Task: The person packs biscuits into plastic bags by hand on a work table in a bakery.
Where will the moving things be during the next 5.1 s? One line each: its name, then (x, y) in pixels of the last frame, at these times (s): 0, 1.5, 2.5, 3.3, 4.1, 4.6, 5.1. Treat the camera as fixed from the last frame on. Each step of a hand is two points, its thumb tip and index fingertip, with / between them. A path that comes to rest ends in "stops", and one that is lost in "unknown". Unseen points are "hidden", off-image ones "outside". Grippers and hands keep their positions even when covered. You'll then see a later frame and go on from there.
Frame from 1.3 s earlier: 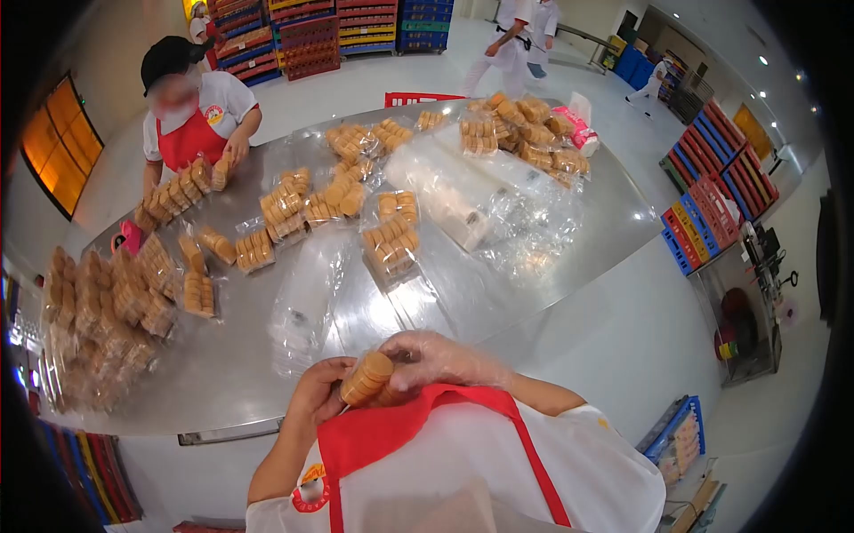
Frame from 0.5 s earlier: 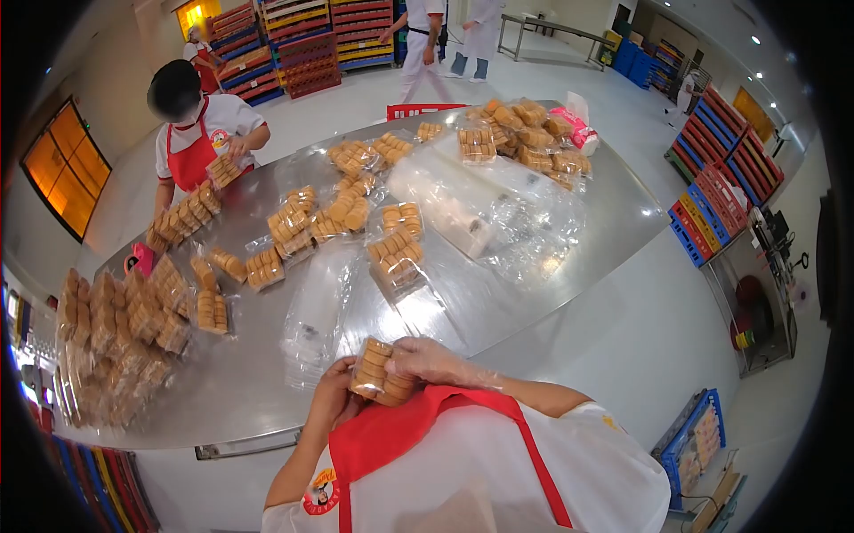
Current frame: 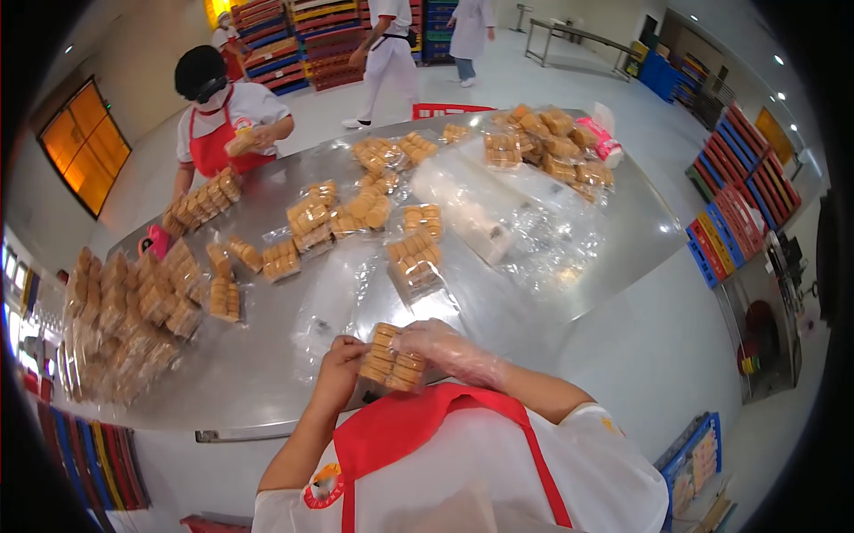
small clear pack of round biscuits: (394, 358) (389, 341) (573, 336) (553, 317) (516, 321) (503, 323) (450, 310)
large clear bag holding biscuit packs: (416, 266) (416, 266) (416, 266) (421, 268) (423, 274) (412, 277) (427, 297)
left hand: (366, 362)/(375, 350) (390, 341)/(379, 325) (494, 351)/(507, 334) (447, 327)/(463, 312) (485, 321)/(504, 300) (482, 328)/(494, 290) (480, 365)/(500, 329)
right hand: (397, 341)/(395, 344) (389, 335)/(362, 312) (590, 334)/(577, 307) (570, 325)/(569, 282) (501, 337)/(507, 299) (485, 333)/(498, 297) (468, 311)/(455, 304)

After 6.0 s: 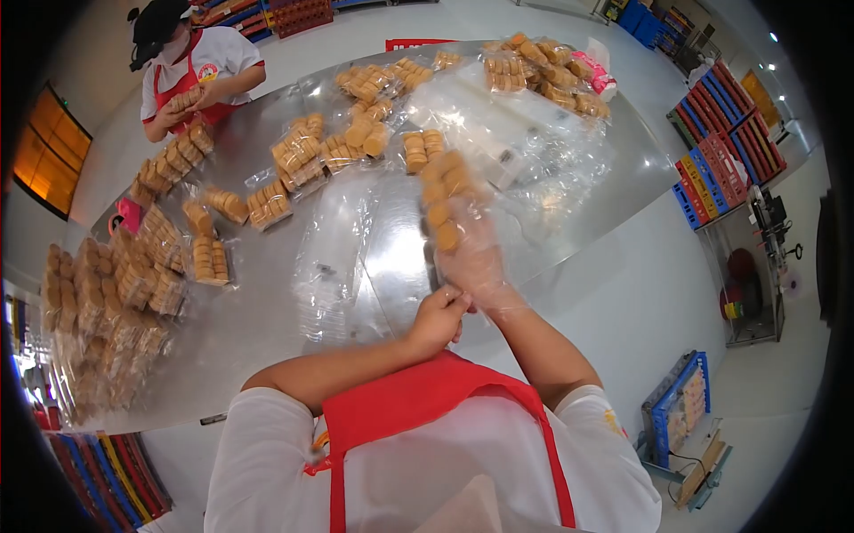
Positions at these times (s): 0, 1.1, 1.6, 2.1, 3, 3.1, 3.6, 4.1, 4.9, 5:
small clear pack of round biscuits: (451, 224) (421, 230) stops
small clear pack of round biscuits: (423, 149) (423, 149) (414, 139) (465, 192) (427, 263) (418, 302) (399, 322) (472, 307) (438, 324) (440, 331)
large clear bag holding biscuit packs: (448, 207) (433, 218) stops
left hand: (467, 297)/(470, 305) (382, 289)/(384, 286) (382, 283)/(381, 283) (398, 266)/(392, 254) (438, 303)/(381, 235) (368, 284)/(382, 235) (324, 252)/(407, 250) (483, 349)/(458, 260) (419, 283)/(417, 281) (405, 293)/(405, 291)
right hand: (445, 237)/(452, 208) (498, 180)/(488, 158) (435, 156)/(414, 120) (515, 177)/(472, 166) (477, 310)/(488, 220) (471, 347)/(470, 245) (452, 362)/(439, 289) (505, 231)/(448, 228) (451, 273)/(443, 265) (447, 281)/(444, 278)

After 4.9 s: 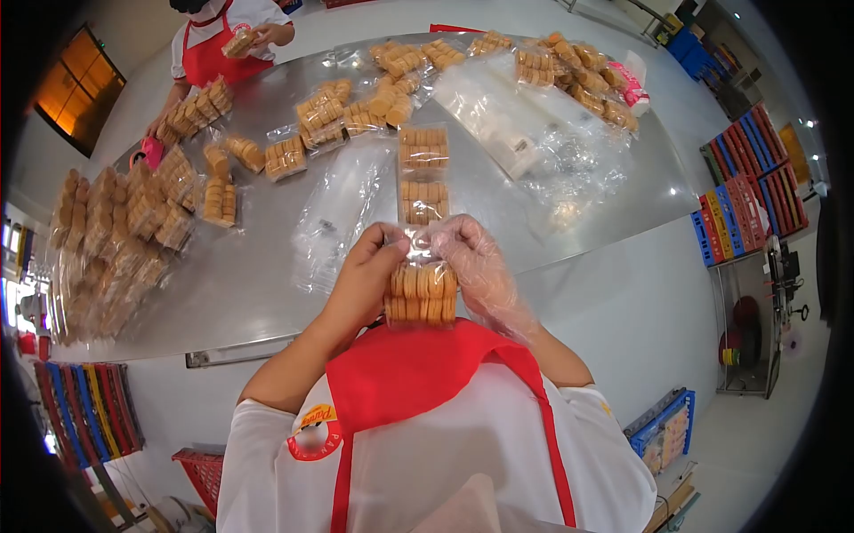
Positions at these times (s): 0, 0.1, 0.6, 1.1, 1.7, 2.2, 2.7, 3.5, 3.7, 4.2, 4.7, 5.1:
small clear pack of round biscuits: (420, 290) (421, 298) (414, 311) (424, 311) (425, 321) (424, 323) (451, 272) (488, 275) (507, 273) (506, 233) hidden hidden
large clear bag holding biscuit packs: (424, 177) (424, 177) (424, 177) (424, 177) (424, 177) (424, 177) (424, 177) (456, 186) (470, 197) (481, 214) (440, 198) (384, 276)
left hand: (406, 243)/(404, 241) (392, 251)/(392, 250) (412, 272)/(402, 268) (395, 274)/(388, 273) (391, 294)/(407, 287) (394, 314)/(410, 298) (447, 247)/(450, 250) (447, 257)/(475, 234) (483, 262)/(506, 236) (510, 290)/(526, 266) (510, 259)/(521, 230) (341, 158)/(345, 107)
right hand: (438, 237)/(433, 229) (433, 244)/(432, 243) (425, 266)/(424, 269) (436, 267)/(431, 271) (439, 288)/(424, 292) (447, 302)/(425, 295) (429, 297)/(459, 226) (487, 275)/(474, 237) (508, 266)/(496, 236) (521, 247)/(502, 241) (520, 225)/(505, 221) (379, 208)/(396, 201)

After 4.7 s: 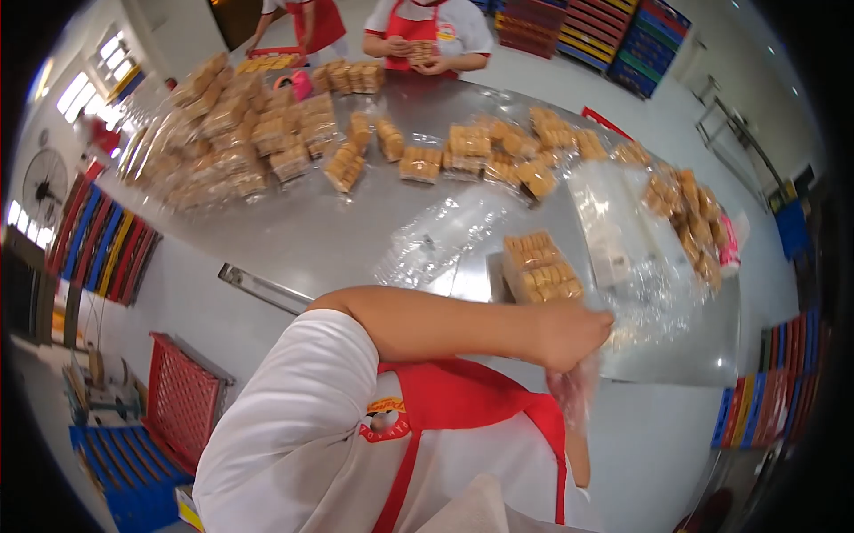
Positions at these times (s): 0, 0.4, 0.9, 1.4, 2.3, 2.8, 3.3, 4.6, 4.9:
large clear bag holding biscuit packs: (542, 273) (492, 310) (326, 215) (283, 256) (158, 103) (199, 85) stops
large empty clear plastic bag: hidden hidden hidden hidden hidden hidden (440, 230) (440, 229) (400, 230)
left hand: (570, 351)/(590, 332) (509, 206)/(519, 163) (287, 236)/(323, 260) (255, 254)/(275, 250) (139, 112)/(151, 114) (139, 97)/(138, 80) (436, 255)/(438, 248) (399, 268)/(399, 270) (356, 214)/(353, 215)
right hand: (592, 327)/(581, 319) (519, 261)/(537, 264) (271, 204)/(278, 200) (242, 316)/(248, 316) (374, 263)/(379, 263) (372, 273)/(380, 276) (525, 261)/(525, 265) (512, 270)/(512, 272) (473, 300)/(481, 299)

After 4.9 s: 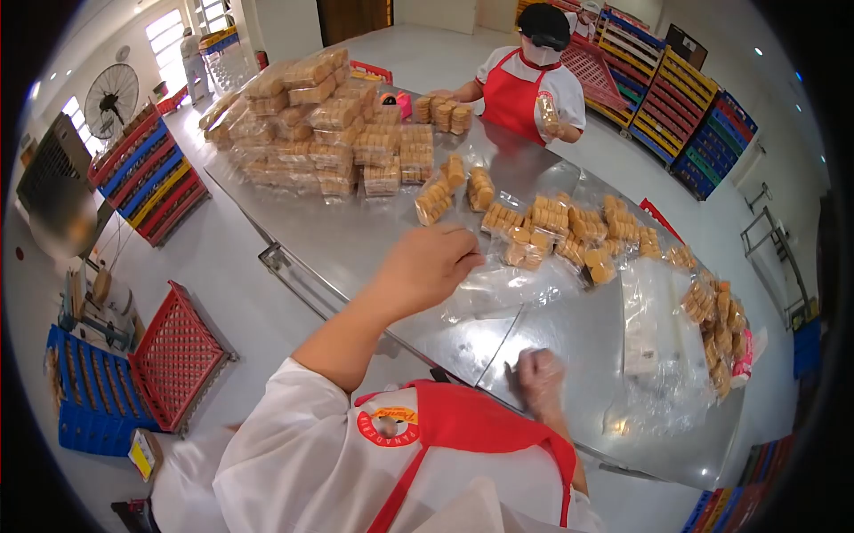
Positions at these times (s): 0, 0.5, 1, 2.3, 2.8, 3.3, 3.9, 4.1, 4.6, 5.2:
large empty clear plastic bag: (504, 286) (509, 320) (536, 344) (571, 430) (565, 410) (555, 377) (595, 384) (622, 397) (638, 371) (638, 350)
left hand: (473, 262)/(469, 261) (488, 359)/(485, 351) (534, 307)/(522, 316) (581, 419)/(563, 425) (549, 419)/(547, 423) (527, 327)/(529, 333) (566, 370)/(619, 367) (586, 378)/(637, 370) (618, 374)/(655, 360) (618, 406)/(638, 402)
right hand: (521, 360)/(527, 361) (616, 309)/(610, 298) (544, 344)/(539, 344) (591, 434)/(584, 436) (561, 430)/(588, 404) (583, 413)/(592, 393) (568, 416)/(574, 406) (593, 405)/(592, 390) (607, 362)/(636, 328) (614, 333)/(645, 310)

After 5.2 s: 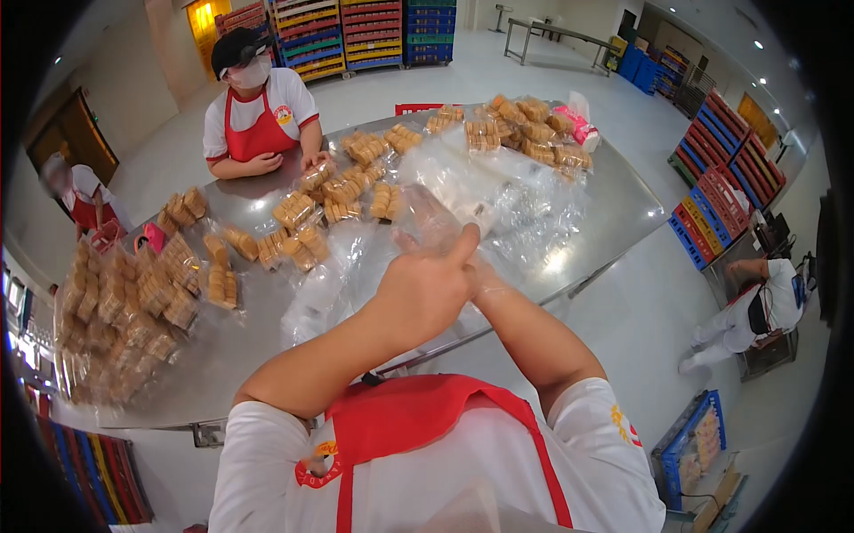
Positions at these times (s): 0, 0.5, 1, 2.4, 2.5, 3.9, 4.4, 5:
large empty clear plastic bag: (430, 229) (435, 264) (417, 289) (421, 294) (423, 294) (449, 311) (410, 263) (397, 283)
left hand: (451, 288)/(466, 266) (497, 339)/(507, 312) (353, 250)/(352, 262) (345, 264)/(349, 259) (351, 265)/(355, 259) (384, 285)/(388, 269) (358, 227)/(345, 218) (280, 263)/(263, 255)
right hand: (403, 237)/(412, 194) (391, 252)/(384, 215) (392, 315)/(386, 244) (486, 331)/(470, 295) (480, 324)/(463, 292) (404, 330)/(395, 283) (438, 296)/(459, 258) (436, 336)/(433, 344)

